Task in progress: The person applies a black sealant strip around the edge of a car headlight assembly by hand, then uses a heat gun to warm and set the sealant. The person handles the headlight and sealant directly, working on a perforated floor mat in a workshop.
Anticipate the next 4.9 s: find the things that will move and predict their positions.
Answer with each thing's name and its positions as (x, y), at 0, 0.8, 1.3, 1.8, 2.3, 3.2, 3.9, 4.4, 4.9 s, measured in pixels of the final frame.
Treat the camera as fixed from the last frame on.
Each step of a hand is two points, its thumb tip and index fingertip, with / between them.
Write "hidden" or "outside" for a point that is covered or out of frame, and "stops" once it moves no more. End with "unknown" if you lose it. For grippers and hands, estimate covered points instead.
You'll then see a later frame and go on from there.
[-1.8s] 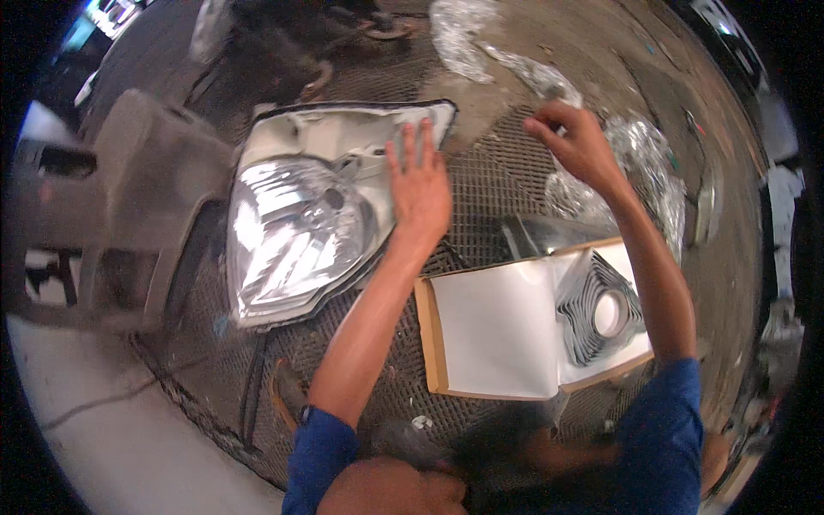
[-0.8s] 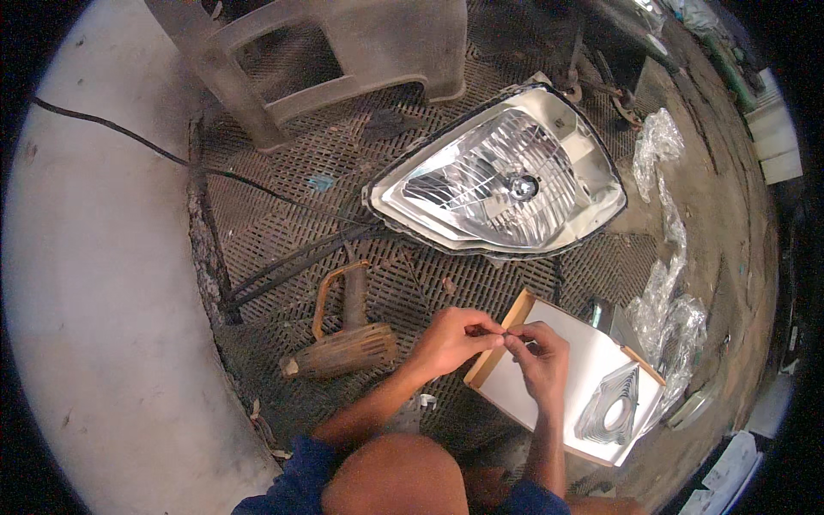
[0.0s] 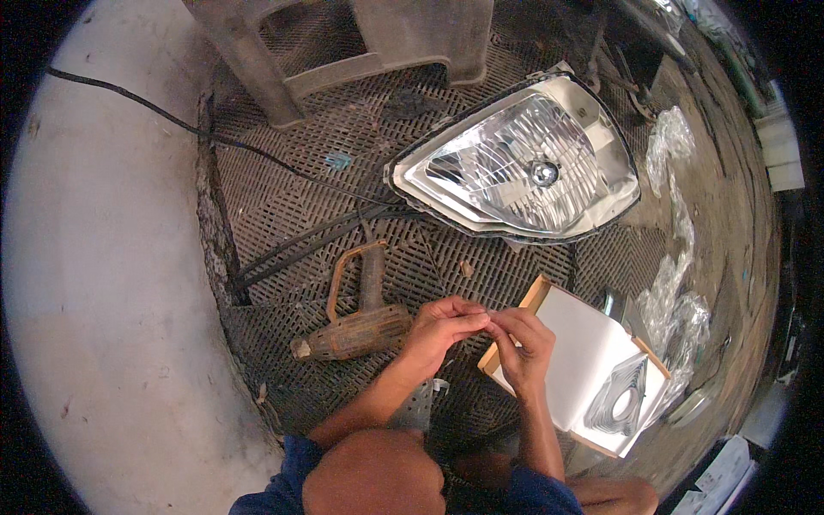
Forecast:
short black sealant strip: (491, 315) (453, 308) (432, 268) (421, 230) (424, 210) (430, 208) (437, 210) (447, 220) (442, 220)
left hand: (480, 315)/(479, 312) (447, 309)/(447, 304) (422, 265)/(423, 258) (398, 236)/(395, 222) (412, 223)/(411, 206) (412, 214)/(424, 203) (411, 219)/(428, 207) (422, 226)/(434, 212) (417, 220)/(430, 211)
right hand: (488, 325)/(492, 314) (460, 313)/(462, 311) (444, 277)/(446, 273) (448, 246)/(451, 237) (439, 218)/(440, 211) (444, 230)/(438, 213) (455, 229)/(446, 211) (458, 228)/(464, 219) (438, 236)/(455, 222)

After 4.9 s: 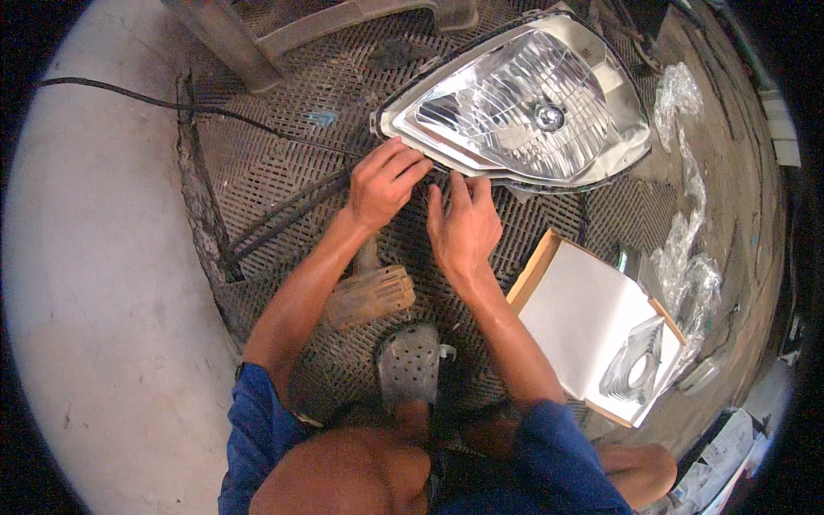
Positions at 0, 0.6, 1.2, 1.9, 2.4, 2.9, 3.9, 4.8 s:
right hand: (436, 187)/(455, 172) (433, 178)/(441, 170) (436, 178)/(446, 173) (437, 176)/(450, 173) (438, 179)/(448, 181) (426, 171)/(441, 173) (438, 190)/(430, 164) (447, 189)/(433, 166)

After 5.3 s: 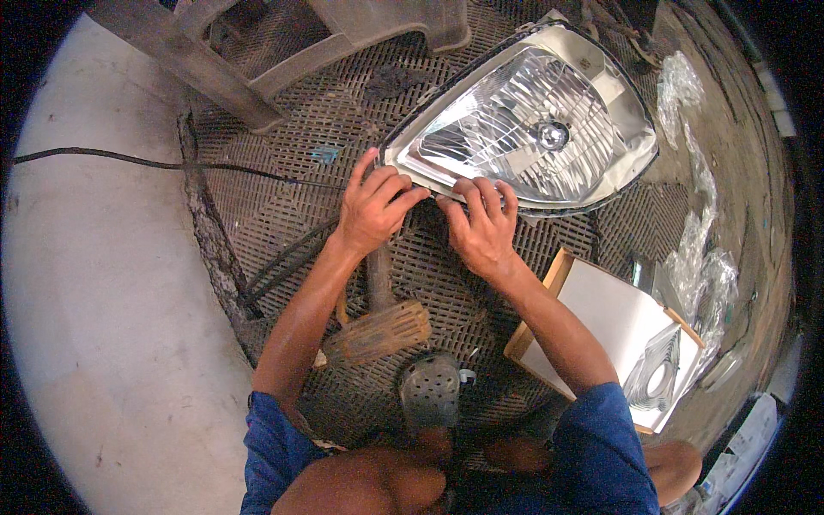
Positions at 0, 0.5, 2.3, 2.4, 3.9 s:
left hand: (409, 200)/(424, 191) (417, 206)/(429, 197) (407, 201)/(412, 196) (405, 201)/(409, 197) (267, 328)/(265, 326)
right hand: (450, 212)/(450, 199) (483, 246)/(492, 241) (426, 224)/(426, 200) (427, 223)/(426, 201) (494, 307)/(497, 294)

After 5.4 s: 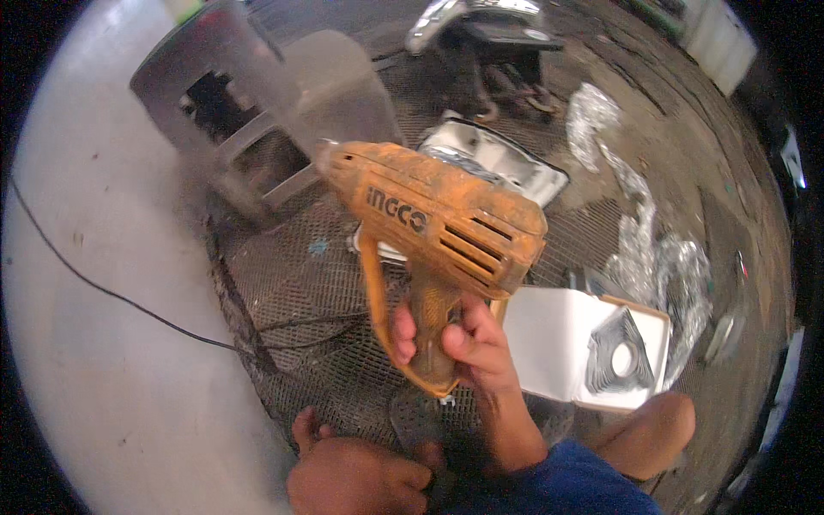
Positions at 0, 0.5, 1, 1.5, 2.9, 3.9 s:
orange heat gun: (438, 232) (664, 255) (733, 226) hidden (613, 142) (530, 182)
left hand: (371, 427)/(374, 418) (390, 382)/(384, 366) (322, 335)/(323, 325) (267, 355)/(254, 346) (434, 456)/(448, 424) (430, 464)/(451, 437)
right hand: (458, 325)/(408, 268) (664, 323)/(628, 270) (728, 331)/(713, 253) unknown

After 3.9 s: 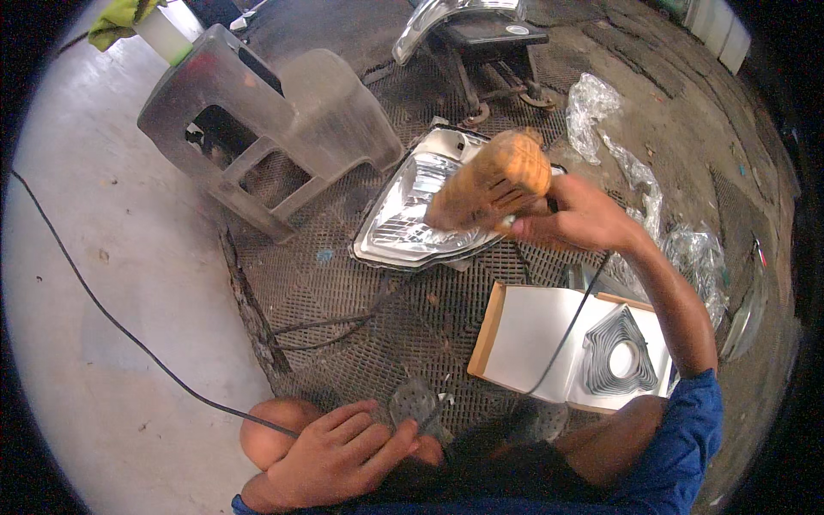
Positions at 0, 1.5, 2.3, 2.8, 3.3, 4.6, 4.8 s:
orange heat gun: (493, 184) (348, 162) (350, 164) (343, 96) (413, 75) (488, 86) (503, 92)
left hand: (402, 452)/(417, 428) (422, 449)/(441, 420) (440, 443)/(456, 411) (445, 410)/(453, 381) (443, 432)/(457, 403) (443, 424)/(460, 402) (449, 419)/(464, 400)
right hand: (520, 227)/(524, 207) (381, 190)/(398, 163) (374, 189)/(388, 165) (383, 121)/(384, 93) (433, 102)/(454, 79) (509, 114)/(528, 98) (524, 121)/(541, 103)

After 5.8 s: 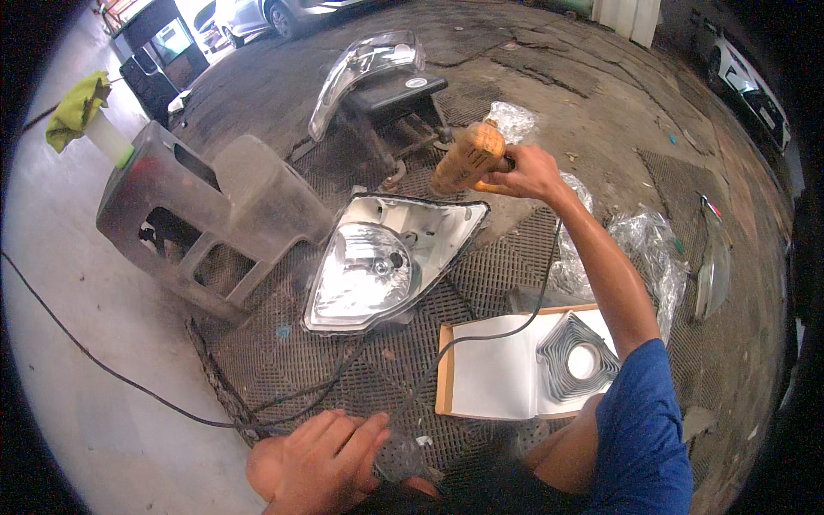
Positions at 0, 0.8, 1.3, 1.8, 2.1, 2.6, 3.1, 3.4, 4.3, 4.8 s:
orange heat gun: (470, 157) (495, 178) (474, 169) (477, 172) (491, 171) (500, 173) (500, 174) (494, 173) (505, 180) (509, 171)
left hand: (381, 449)/(382, 423) (397, 443)/(407, 418) (394, 435)/(405, 412) (392, 433)/(401, 415) (392, 433)/(403, 416) (390, 434)/(399, 411) (387, 428)/(396, 411) (389, 427)/(400, 411) (388, 436)/(399, 414) (398, 435)/(408, 414)
right hand: (485, 182)/(501, 166) (514, 197)/(522, 174) (490, 191)/(501, 167) (492, 194)/(506, 173) (502, 196)/(523, 179) (509, 197)/(530, 181) (512, 196)/(529, 178) (509, 195)/(523, 178) (518, 199)/(534, 186) (519, 192)/(537, 184)

